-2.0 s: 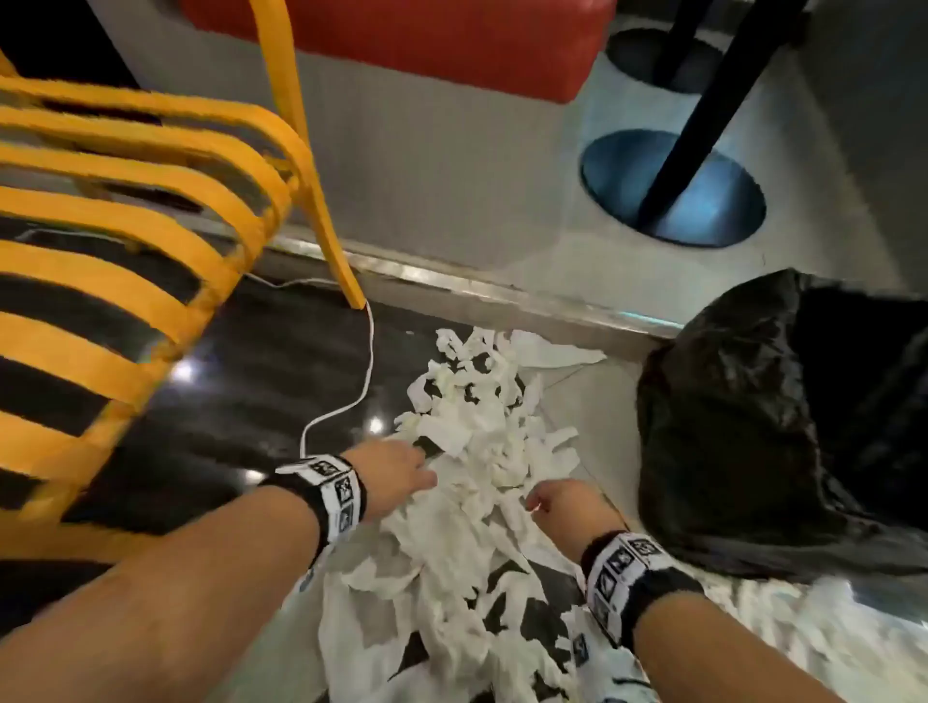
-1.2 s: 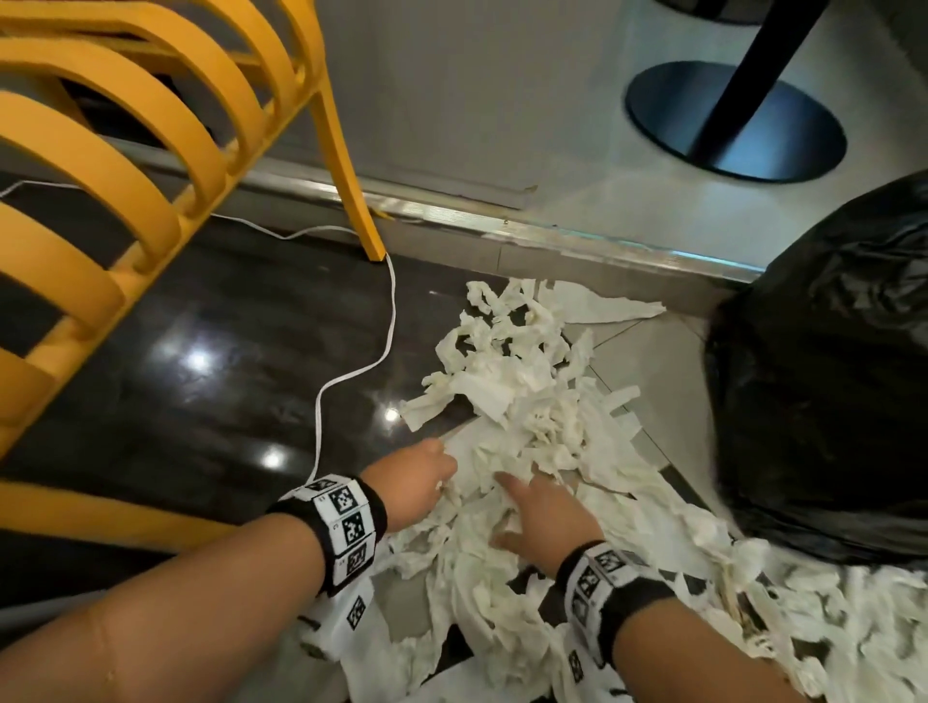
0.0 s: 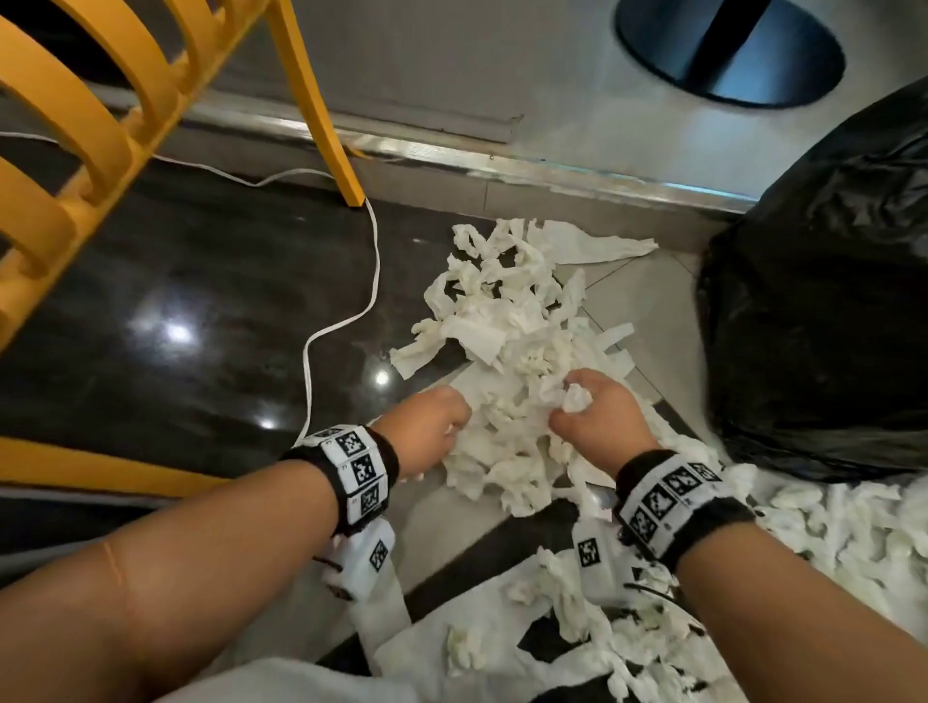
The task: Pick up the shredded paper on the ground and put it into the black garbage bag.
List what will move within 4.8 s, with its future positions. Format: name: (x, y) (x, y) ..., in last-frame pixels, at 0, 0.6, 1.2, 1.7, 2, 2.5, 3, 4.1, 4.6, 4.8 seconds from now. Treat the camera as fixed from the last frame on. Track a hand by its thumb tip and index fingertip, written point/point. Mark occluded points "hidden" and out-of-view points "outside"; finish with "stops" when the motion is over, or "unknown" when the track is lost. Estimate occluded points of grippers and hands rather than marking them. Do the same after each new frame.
bunch of white paper strips: (464, 638) (447, 617) (486, 428) (739, 202) outside outside hidden hidden hidden hidden
crumpled white paper sheet: (380, 609) (380, 609) (388, 523) (405, 466) (413, 449) (656, 253) outside hidden hidden hidden
bunch of shredded white paper: hidden hidden hidden hidden hidden hidden hidden (582, 439) (560, 466) (566, 481)
wad of white paper scraps: hidden hidden hidden hidden hidden hidden hidden (534, 446) (489, 385) (472, 428)
left hand: (450, 435)/(452, 438) (405, 444)/(420, 450) (366, 512)/(395, 489) (389, 465)/(395, 463) (393, 451)/(398, 444) (536, 276)/(579, 236) outside (518, 474)/(523, 466) (504, 391)/(486, 400) (450, 420)/(493, 412)
right hand: (545, 410)/(554, 378) (472, 622)/(465, 597) (468, 448)/(479, 434) (752, 136)/(772, 109) outside outside outside (611, 383)/(598, 382) (564, 486)/(556, 456) (573, 487)/(551, 470)

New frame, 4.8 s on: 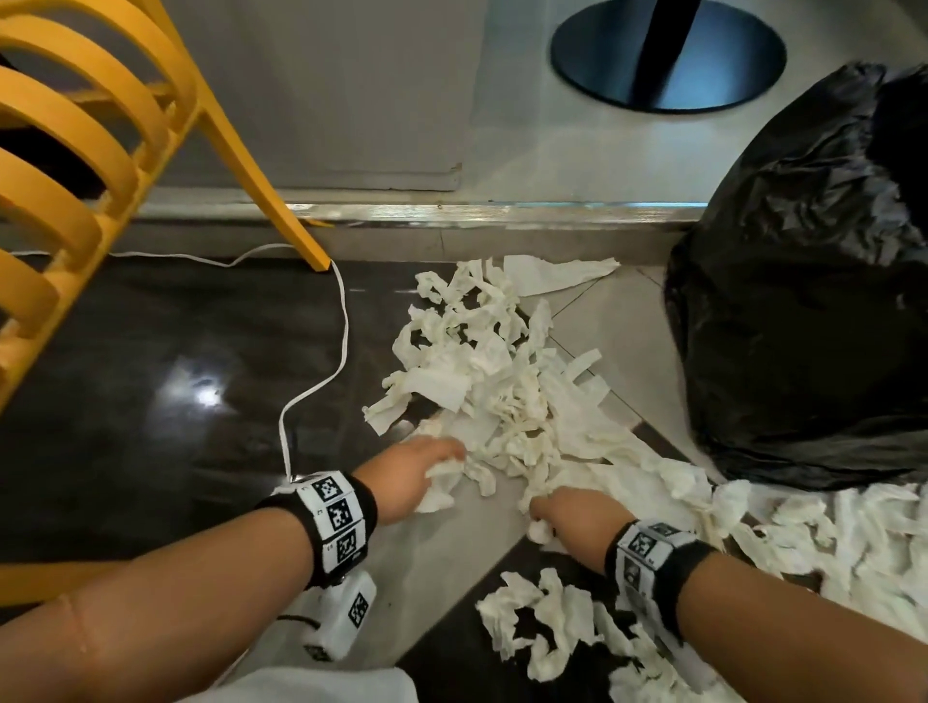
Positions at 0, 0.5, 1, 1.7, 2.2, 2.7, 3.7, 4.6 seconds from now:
bunch of shredded white paper: (541, 525) (556, 577) (538, 528) (552, 518) (534, 508) (534, 508) (531, 425) (545, 382)
wad of white paper scraps: (439, 481) (490, 585) (461, 557) (496, 623) (463, 495) (467, 494) (436, 436) (413, 430)
left hand: (416, 476)/(460, 462) (474, 606)/(489, 591) (453, 539)/(460, 529) (474, 646)/(514, 640) (427, 517)/(464, 500) (451, 512)/(450, 505) (432, 446)/(425, 432) (412, 428)/(415, 415)
right hand: (552, 529)/(531, 511) (537, 616)/(567, 563) (549, 545)/(533, 534) (539, 532)/(531, 514) (544, 514)/(535, 515) (547, 513)/(535, 506) (529, 437)/(532, 431) (529, 384)/(520, 366)

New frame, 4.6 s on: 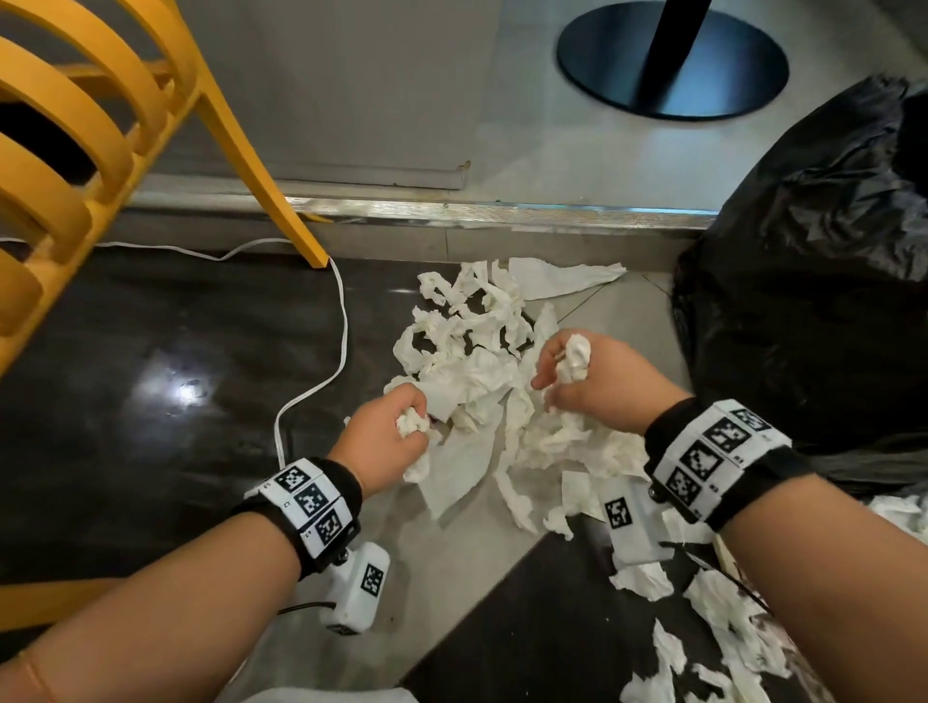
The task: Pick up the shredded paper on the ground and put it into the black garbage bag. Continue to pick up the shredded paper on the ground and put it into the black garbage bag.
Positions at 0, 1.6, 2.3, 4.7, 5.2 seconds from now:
bunch of shredded white paper: (566, 391) hidden outside hidden hidden
wad of white paper scraps: (423, 439) hidden outside hidden hidden

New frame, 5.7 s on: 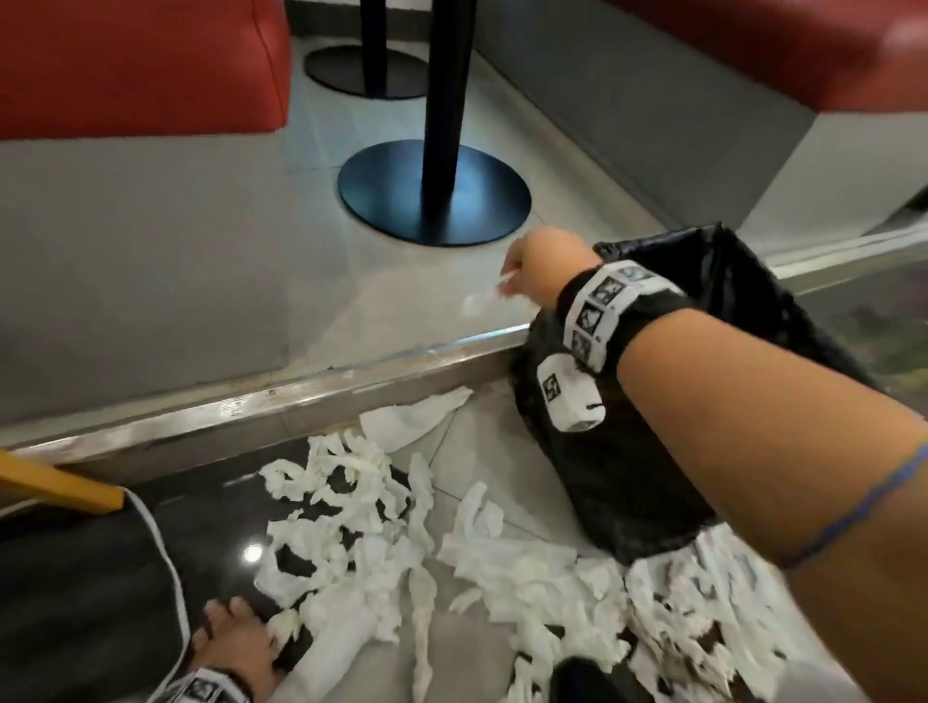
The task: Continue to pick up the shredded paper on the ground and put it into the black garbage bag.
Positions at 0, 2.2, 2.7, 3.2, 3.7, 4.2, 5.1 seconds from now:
handful of shredded white paper: hidden hidden hidden hidden (499, 647) (491, 507) (445, 515)
handful of white paper strips: (334, 645) (334, 645) (334, 645) (334, 645) (385, 625) (377, 514) (393, 526)

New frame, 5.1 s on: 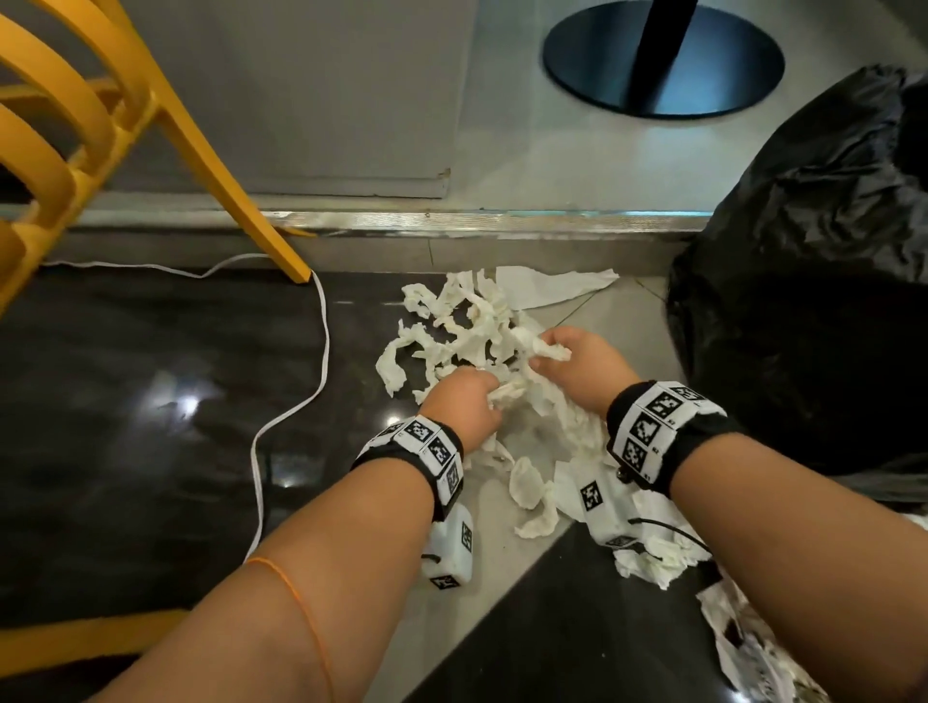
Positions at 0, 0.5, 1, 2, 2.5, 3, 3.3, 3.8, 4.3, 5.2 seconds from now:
handful of shredded white paper: (548, 370) (527, 406) (506, 426) (563, 245) (780, 285) outside outside hidden hidden hidden
handful of white paper strips: (500, 394) (478, 392) (443, 385) (467, 488) (447, 405) (456, 360) (577, 227) outside hidden hidden
crumpled clump of white paper shreds: (442, 336) (442, 336) (442, 336) (442, 336) (442, 336) (442, 336) (442, 336) (442, 336) (442, 336) (433, 380)
left hand: (494, 407)/(485, 406) (462, 406)/(459, 407) (435, 401)/(422, 397) (439, 518)/(446, 501) (431, 433)/(440, 427) (453, 391)/(466, 376) (610, 221)/(609, 207) outside (436, 367)/(448, 340) (425, 375)/(433, 385)
right hand: (528, 359)/(533, 354) (520, 429)/(508, 398) (504, 434)/(500, 422) (527, 230)/(530, 228) unknown

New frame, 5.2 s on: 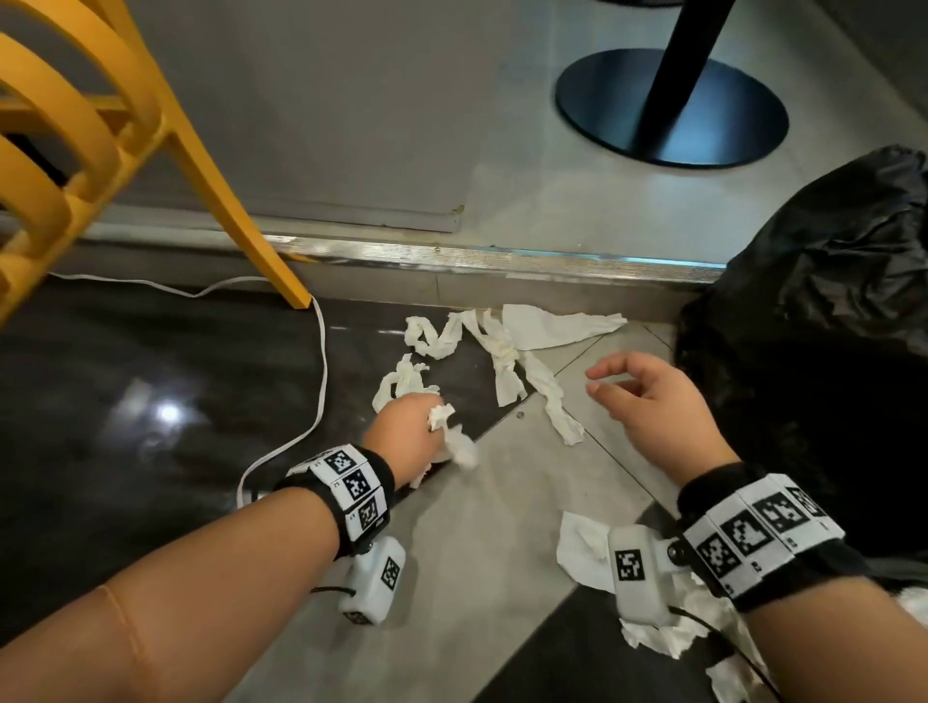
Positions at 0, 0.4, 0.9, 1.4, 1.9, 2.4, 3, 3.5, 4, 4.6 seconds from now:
crumpled clump of white paper shreds: (442, 432) (424, 416) (396, 423) (332, 433) (300, 448) (258, 491) (241, 525) (216, 541) (329, 460) (668, 318)
tapered white paper piece with scraps: (557, 326) (557, 326) (557, 326) (557, 326) (582, 345) (533, 352) (530, 350) (517, 342) (478, 360) outside
left hand: (431, 422)/(439, 433) (423, 433)/(420, 401) (405, 484)/(401, 392) (336, 455)/(333, 447) (308, 466)/(303, 451) (279, 518)/(274, 509) (251, 562)/(259, 541) (221, 595)/(231, 549) (327, 495)/(321, 480) (601, 364)/(590, 333)
right hand: (589, 381)/(588, 380) (589, 410)/(587, 409) (558, 407)/(531, 374) (497, 385)/(490, 380) (496, 388)/(512, 380) (430, 375)/(402, 333) (492, 360)/(493, 356) (522, 332)/(522, 316) (478, 362)/(479, 350) outside

